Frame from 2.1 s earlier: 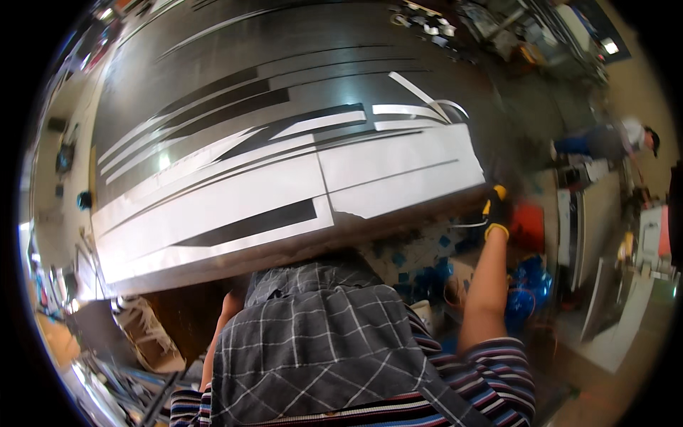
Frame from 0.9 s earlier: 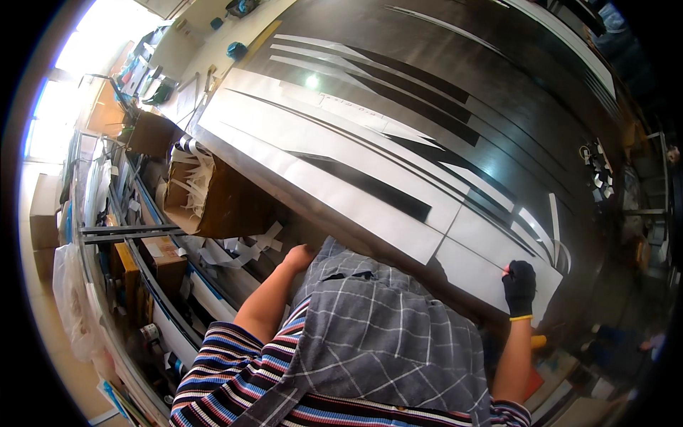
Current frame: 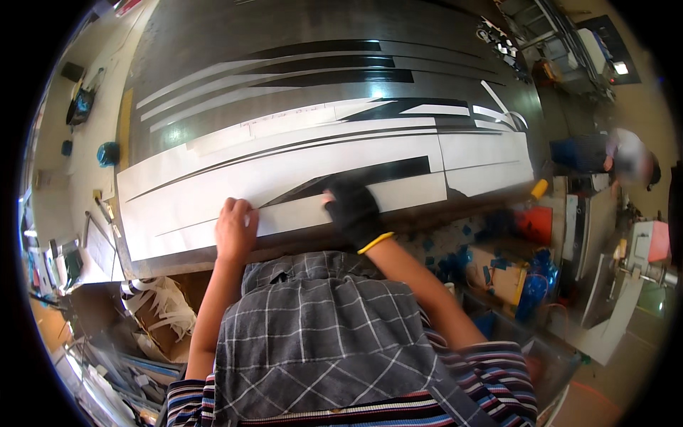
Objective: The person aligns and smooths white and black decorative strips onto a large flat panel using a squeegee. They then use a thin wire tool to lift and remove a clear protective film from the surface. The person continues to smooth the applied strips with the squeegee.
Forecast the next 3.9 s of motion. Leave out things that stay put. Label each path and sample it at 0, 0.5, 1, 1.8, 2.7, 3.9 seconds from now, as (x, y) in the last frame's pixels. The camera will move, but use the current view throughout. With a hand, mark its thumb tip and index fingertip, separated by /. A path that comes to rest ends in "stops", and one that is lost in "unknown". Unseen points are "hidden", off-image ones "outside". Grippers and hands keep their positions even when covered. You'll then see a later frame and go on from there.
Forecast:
long tapered black and grey decorative strip: (357, 177) (367, 174) (370, 173) (368, 174) (341, 188) (393, 166)
left hand: (254, 212)/(248, 212) (201, 234)/(196, 228) (235, 234)/(226, 214) (236, 233)/(227, 213) (220, 237)/(211, 218) (247, 229)/(237, 208)
right hand: (332, 199)/(335, 191) (429, 179)/(432, 172) (372, 197)/(371, 186) (338, 206)/(334, 193) (375, 199)/(376, 184) (270, 217)/(260, 205)

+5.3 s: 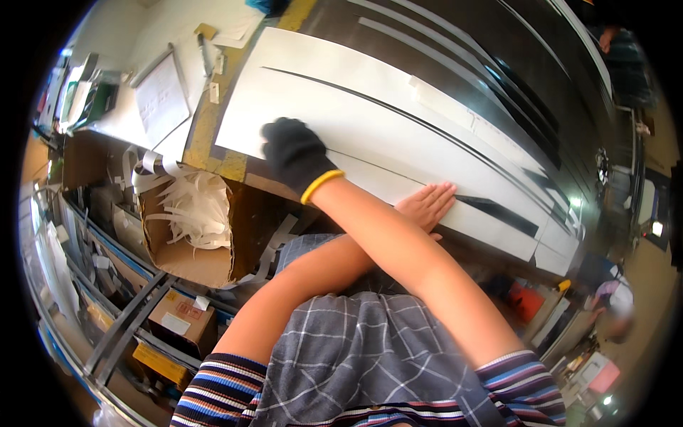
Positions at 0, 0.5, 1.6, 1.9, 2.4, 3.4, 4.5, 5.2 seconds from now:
long tapered black and grey decorative strip: (491, 209) (499, 211) (492, 207) (498, 210) (498, 211) (498, 212) (610, 148) (644, 229)
left hand: (440, 234)/(452, 196) (393, 202)/(405, 174) (388, 198)/(397, 167) (369, 198)/(370, 163) (301, 193)/(286, 169) (394, 213)/(388, 202) (383, 214)/(370, 200) (636, 234)/(642, 219)
right hand: (269, 143)/(271, 142) (465, 209)/(468, 205) (411, 192)/(416, 182) (422, 197)/(429, 185) (292, 157)/(294, 149) (558, 239)/(562, 239) (605, 205)/(613, 206) (641, 235)/(639, 230)

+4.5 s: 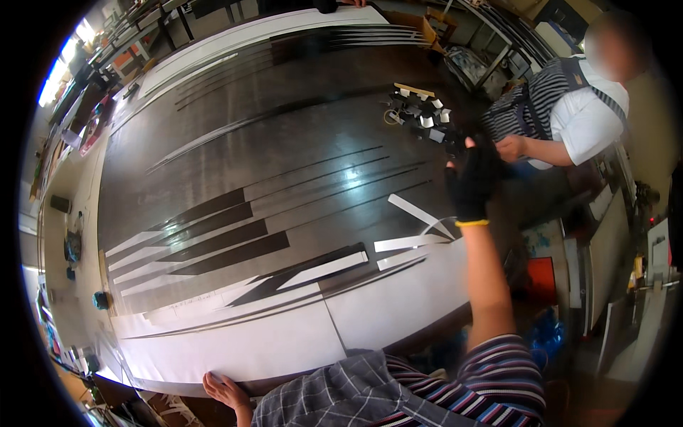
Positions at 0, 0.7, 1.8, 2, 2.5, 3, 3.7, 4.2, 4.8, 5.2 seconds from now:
long tapered black and grey decorative strip: (363, 101) (259, 294) outside (401, 409) (411, 424) (307, 403) (270, 401) (260, 397) (249, 399) (259, 398)
left hand: (222, 377)/(208, 373) (230, 344)/(223, 290) (259, 395)/(267, 385) (287, 407)/(293, 399) outside outside outside/(247, 426) (220, 424)/(222, 421) (212, 421)/(212, 416) (223, 423)/(218, 419)
right hand: (449, 162)/(460, 149) (262, 325)/(271, 301) outside outside/(362, 422) (396, 420)/(401, 416) outside outside/(433, 426) (436, 425)/(440, 422) outside outside

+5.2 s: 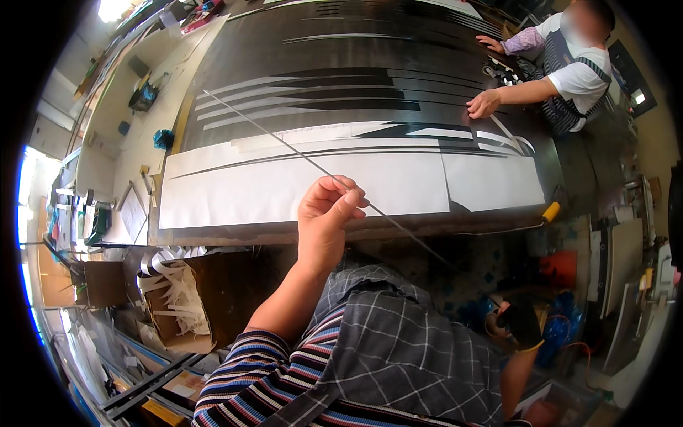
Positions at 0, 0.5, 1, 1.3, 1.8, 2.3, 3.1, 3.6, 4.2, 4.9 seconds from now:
long tapered black and grey decorative strip: (376, 209) (387, 189) (472, 196) (496, 227) (497, 238) (488, 241) (477, 248) (470, 260) hidden hidden
clear protective film: hidden hidden hidden hidden hidden (504, 239) (506, 244) (511, 245) (523, 276) (504, 250)
left hand: (353, 194)/(345, 191) (382, 176)/(378, 176) (471, 219)/(467, 221) (475, 239)/(471, 233) (483, 244)/(477, 243) (475, 247)/(475, 246) (469, 275)/(481, 244) (454, 284)/(476, 265) (450, 277)/(449, 272) (454, 285)/(456, 280)
right hand: (503, 307)/(503, 315) (455, 296)/(458, 298) (519, 222)/(520, 209) (535, 215)/(542, 211) (523, 232)/(529, 231) (507, 243)/(511, 240) (537, 238)/(526, 236) (573, 231)/(566, 235) (617, 295)/(618, 277) (555, 237)/(546, 224)

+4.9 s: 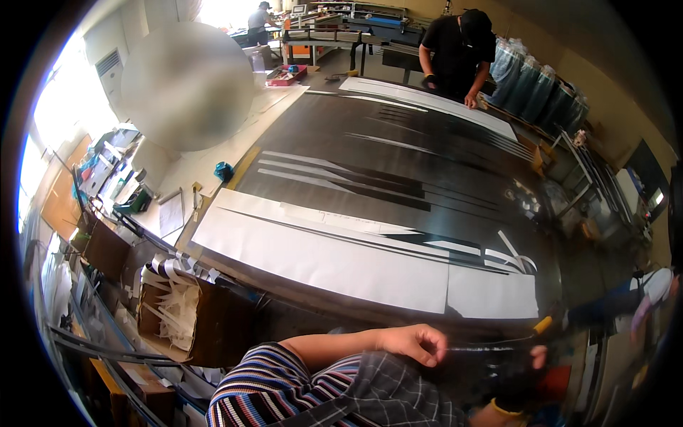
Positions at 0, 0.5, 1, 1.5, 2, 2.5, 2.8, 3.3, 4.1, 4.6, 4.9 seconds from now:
long tapered black and grey decorative strip: hidden hidden hidden (423, 362) (422, 351) (421, 342) (421, 336) (424, 321) (416, 315) (412, 304) (408, 312)
clear protective film: (486, 348) (477, 365) (480, 365) (484, 364) (490, 362) (494, 381) (473, 350) (445, 348) (526, 365) (484, 355) (465, 349)
left hand: (432, 366)/(435, 363) (422, 361)/(421, 357) (428, 360)/(426, 360) (431, 360)/(433, 360) (422, 369)/(424, 365) (424, 353)/(422, 352) (427, 349)/(427, 351) (436, 324)/(435, 326) (430, 315)/(425, 321) (421, 316)/(415, 320) (416, 319)/(409, 322)

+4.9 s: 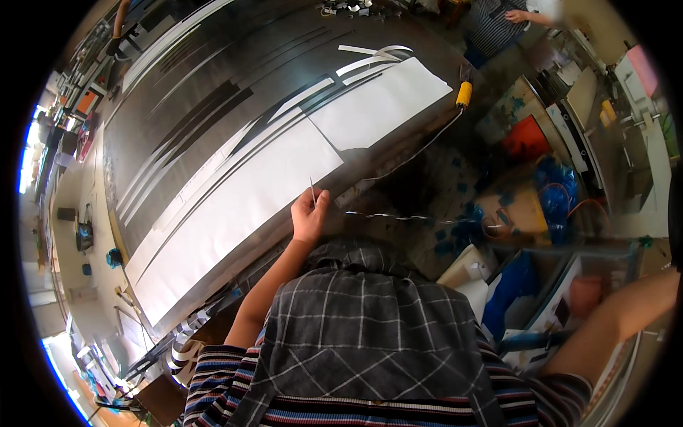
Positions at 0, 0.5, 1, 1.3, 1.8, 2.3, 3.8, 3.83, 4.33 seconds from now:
long tapered black and grey decorative strip: (314, 194) (309, 182) (353, 153) (422, 126) (452, 196) (363, 191) (358, 202) (361, 202) (353, 173)
clear protective film: (380, 190) (361, 195) (342, 199) (388, 168) (491, 182) (385, 189) (427, 168) (425, 165) (442, 163)
left hand: (325, 193)/(325, 200) (324, 181)/(324, 202) (332, 160)/(342, 146) (367, 207)/(367, 195) (452, 209)/(456, 195) (342, 199)/(342, 192) (338, 194)/(335, 181) (345, 195)/(341, 182) (330, 187)/(330, 185)

